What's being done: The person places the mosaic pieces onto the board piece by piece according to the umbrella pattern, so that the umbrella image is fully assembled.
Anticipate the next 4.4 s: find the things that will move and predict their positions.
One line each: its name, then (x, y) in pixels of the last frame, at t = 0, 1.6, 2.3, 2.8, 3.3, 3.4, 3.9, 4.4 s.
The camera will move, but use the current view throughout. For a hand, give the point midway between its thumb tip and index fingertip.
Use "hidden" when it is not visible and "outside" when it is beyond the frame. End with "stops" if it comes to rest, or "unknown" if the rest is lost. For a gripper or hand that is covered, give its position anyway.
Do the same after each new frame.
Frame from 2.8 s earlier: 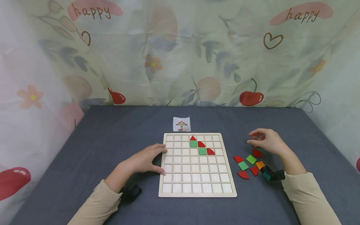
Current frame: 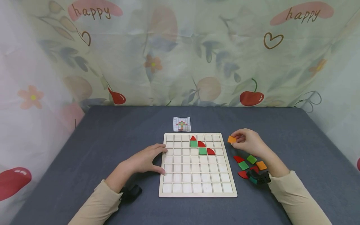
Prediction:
orange square tile: (232, 140) (208, 146) (200, 149) (196, 150) stops
right hand: (230, 140) (206, 147) (199, 148) (196, 149) (194, 150) (194, 150) (194, 150) (202, 146)

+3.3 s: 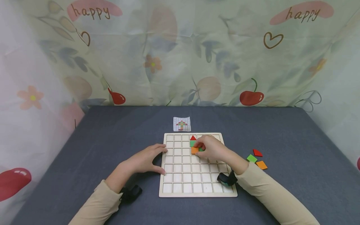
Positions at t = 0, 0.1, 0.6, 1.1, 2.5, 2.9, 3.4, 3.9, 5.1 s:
lime green square tile: (252, 159) (252, 159) (252, 159) (252, 159) (251, 157) (250, 157) (239, 148) (230, 147) (215, 145)
right hand: (194, 150) (194, 150) (194, 150) (202, 146) (244, 157) (243, 156) (235, 147) (225, 146) (212, 145)

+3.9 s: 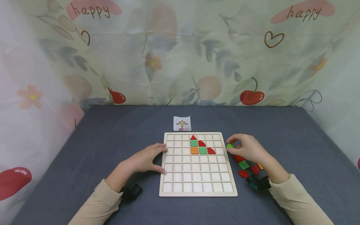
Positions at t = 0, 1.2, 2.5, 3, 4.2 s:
lime green square tile: (230, 147) (215, 145) (196, 147) (190, 149) (186, 150)
right hand: (225, 145) (212, 145) (196, 148) (189, 149) (186, 150)

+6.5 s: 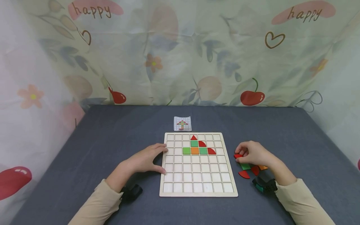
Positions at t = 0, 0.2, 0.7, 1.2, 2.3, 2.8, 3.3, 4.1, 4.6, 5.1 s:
red quarter-circle tile: (238, 156) (237, 152) (232, 148) (227, 145) (214, 145) (207, 144) (199, 144) (189, 142) (187, 143) (186, 144)
right hand: (234, 156) (233, 153) (228, 148) (222, 146) (211, 146) (205, 146) (197, 146) (187, 143) stops

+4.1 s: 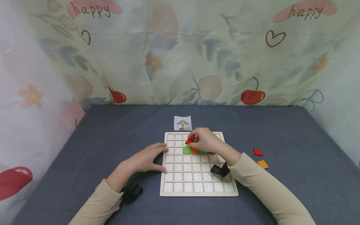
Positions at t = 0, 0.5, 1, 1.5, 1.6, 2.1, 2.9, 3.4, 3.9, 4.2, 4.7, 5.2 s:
red quarter-circle tile: (258, 152) (258, 152) (258, 152) (258, 152) (258, 152) (258, 152) (258, 152) (258, 152) (256, 150) (254, 147) (243, 145) (234, 145)
right hand: (187, 143) (186, 142) (185, 143) (185, 143) (185, 143) (193, 138) (235, 138) (249, 148) (251, 151) (248, 149) (238, 146) (229, 145)

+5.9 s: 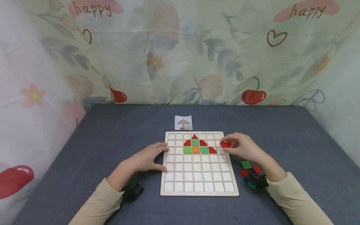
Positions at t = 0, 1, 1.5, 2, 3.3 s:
red quarter-circle tile: (224, 145) (208, 145) (199, 147) (192, 148) (179, 150)
right hand: (221, 146) (206, 146) (197, 148) (192, 148) (180, 149)

